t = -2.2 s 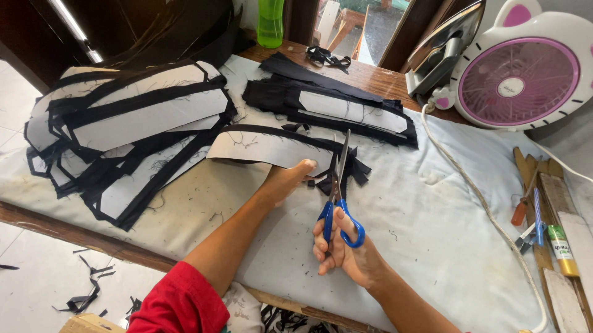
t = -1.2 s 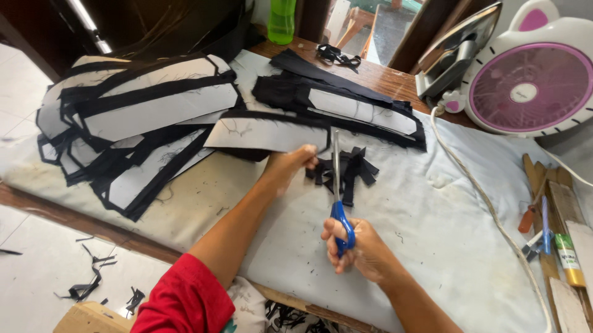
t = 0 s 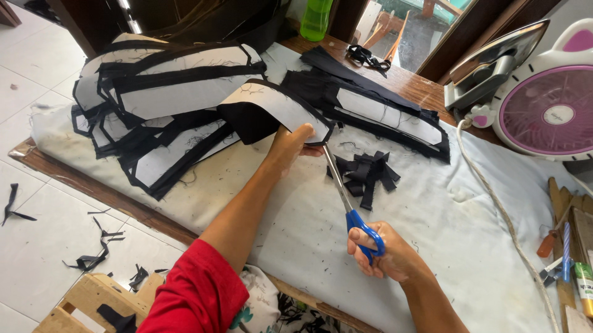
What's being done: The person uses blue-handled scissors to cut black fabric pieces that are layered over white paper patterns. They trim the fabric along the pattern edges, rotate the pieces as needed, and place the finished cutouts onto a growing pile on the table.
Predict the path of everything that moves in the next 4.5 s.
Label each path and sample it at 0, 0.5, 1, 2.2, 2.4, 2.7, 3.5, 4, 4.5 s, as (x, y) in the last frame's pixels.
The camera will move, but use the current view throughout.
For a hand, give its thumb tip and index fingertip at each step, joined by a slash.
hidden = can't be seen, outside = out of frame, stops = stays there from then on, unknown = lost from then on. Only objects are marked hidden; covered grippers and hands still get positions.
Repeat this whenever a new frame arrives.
blue-handled scissors: (350, 209) (348, 210) (380, 189) (378, 191) (378, 194) (371, 198) (345, 205) stops
black fabric strip with white pattern: (276, 106) (277, 107) (299, 139) (308, 139) (313, 140) (314, 105) (293, 89) stops
left hand: (313, 131)/(316, 134) (314, 130)/(319, 136) (345, 191)/(342, 192) (302, 153)/(276, 149) (343, 165)/(303, 160) (328, 124)/(312, 113) (314, 126)/(319, 121) stops
right hand: (349, 230)/(353, 254) (344, 230)/(351, 254) (375, 197)/(363, 220) (369, 198)/(358, 219) (368, 201)/(358, 222) (363, 210)/(353, 233) (343, 227)/(343, 248) (338, 227)/(343, 247) (337, 226)/(342, 247)

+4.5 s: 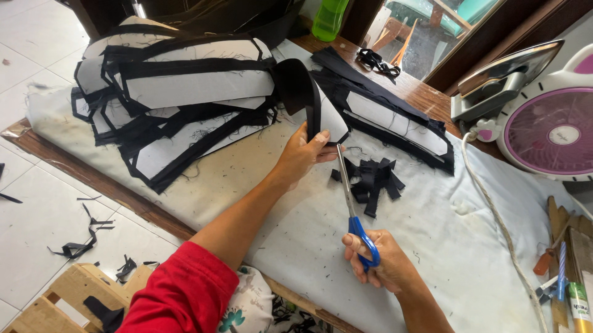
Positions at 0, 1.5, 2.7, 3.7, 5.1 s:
blue-handled scissors: (352, 214) (415, 201) (398, 195) (418, 189) (364, 207)
black fabric strip with white pattern: (308, 91) (184, 71) stops
black fabric strip with white pattern: (396, 123) (405, 129) (298, 133) (321, 168) (292, 138)
left hand: (328, 131)/(332, 126) (380, 140)/(393, 99) (303, 115)/(330, 113) (364, 171)/(368, 194) (346, 145)/(346, 141)
right hand: (345, 235)/(349, 257) (395, 204)/(378, 219) (379, 201)/(366, 220) (389, 201)/(390, 216) (360, 225)/(353, 247)

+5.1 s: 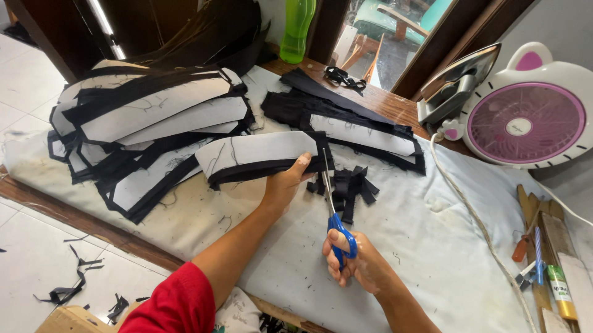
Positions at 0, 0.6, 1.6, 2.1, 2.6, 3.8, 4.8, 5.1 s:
black fabric strip with white pattern: (262, 155) (263, 157) (270, 161) (271, 161) (271, 160) (252, 147) stops
left hand: (309, 156)/(311, 153) (314, 160)/(315, 156) (322, 168)/(325, 164) (324, 170)/(326, 166) (323, 172)/(327, 172) (305, 170)/(317, 157) (309, 176)/(300, 178) (308, 172)/(321, 157)
right hand: (329, 231)/(327, 253) (330, 229)/(327, 253) (329, 229)/(331, 254) (329, 229)/(330, 254) (330, 229)/(332, 254) (328, 238)/(328, 262) (327, 236)/(328, 260) (324, 239)/(331, 264)

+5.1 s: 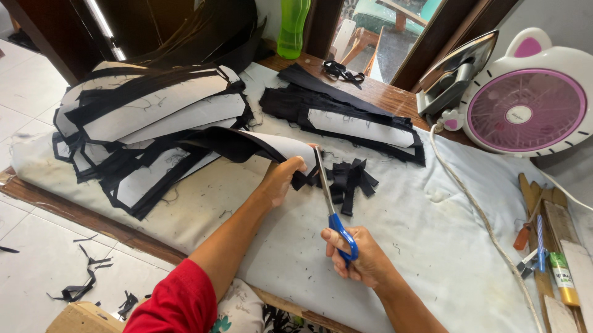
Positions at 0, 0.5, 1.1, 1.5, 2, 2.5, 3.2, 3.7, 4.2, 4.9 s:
blue-handled scissors: (332, 212) (329, 214) (328, 216) (327, 215) (327, 216) (356, 199) (354, 197) (336, 206) (333, 209) (341, 206)
black fabric strip with white pattern: (250, 144) (241, 118) (242, 122) (241, 122) (241, 121) (243, 164) (242, 91) (285, 143) (272, 154) (284, 178)
left hand: (305, 165)/(317, 150) (294, 145)/(294, 146) (296, 153)/(302, 159) (295, 153)/(302, 158) (294, 152)/(304, 156) (296, 182)/(297, 193) (237, 83)/(252, 87) (302, 144)/(310, 149) (288, 146)/(311, 136) (327, 149)/(324, 145)
right hand: (322, 230)/(330, 255) (327, 229)/(329, 257) (320, 233)/(331, 257) (319, 232)/(329, 257) (318, 235)/(329, 257) (343, 208)/(339, 229) (340, 206)/(333, 229) (321, 224)/(326, 245) (327, 222)/(316, 249) (332, 219)/(327, 246)

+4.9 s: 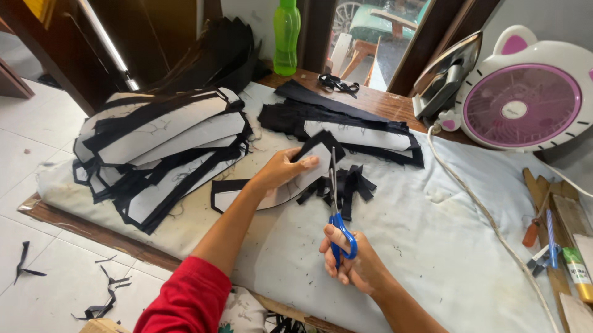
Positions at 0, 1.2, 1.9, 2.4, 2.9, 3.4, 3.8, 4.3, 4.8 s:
blue-handled scissors: (335, 212) (329, 212) (322, 217) stops
black fabric strip with white pattern: (280, 188) (275, 201) (269, 190) (256, 191) (259, 194) (259, 199) (259, 198) (262, 204) (262, 205)
left hand: (317, 158)/(317, 154) (310, 164)/(307, 175) (292, 159)/(279, 151) (283, 164)/(288, 157) (282, 169)/(279, 156) (292, 172)/(296, 170) (291, 171)/(293, 168) (295, 180)/(292, 164) (298, 185)/(296, 167)
right hand: (326, 225)/(324, 251) (321, 227)/(320, 253) (321, 235)/(317, 259) (320, 239)/(318, 264) (320, 240)/(318, 264) (319, 236)/(318, 261) (312, 242)/(320, 265) stops

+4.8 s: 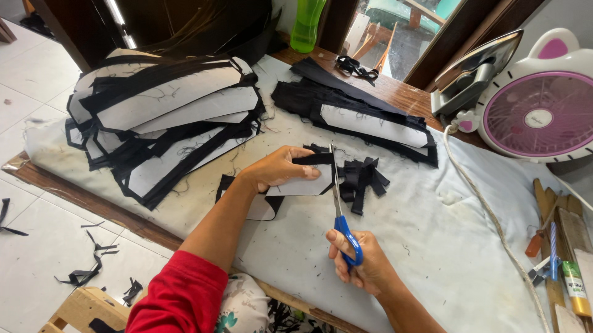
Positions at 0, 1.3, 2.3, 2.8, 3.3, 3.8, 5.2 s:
blue-handled scissors: (338, 214) (357, 199) (359, 196) (330, 212) (326, 215) (326, 216) (380, 181)
black fabric strip with white pattern: (275, 190) (259, 152) (265, 152) (261, 142) (258, 144) (257, 145) (175, 94)
left hand: (318, 174)/(313, 153) (313, 137)/(315, 141) (319, 136)/(312, 148) (290, 138)/(299, 139) (289, 137)/(298, 140) (289, 138)/(297, 141) (162, 98)/(141, 61)
right hand: (327, 231)/(332, 256) (347, 220)/(333, 234) (353, 212)/(341, 223) (339, 230)/(330, 251) (327, 236)/(330, 253) (326, 237)/(330, 254) (367, 193)/(360, 198)

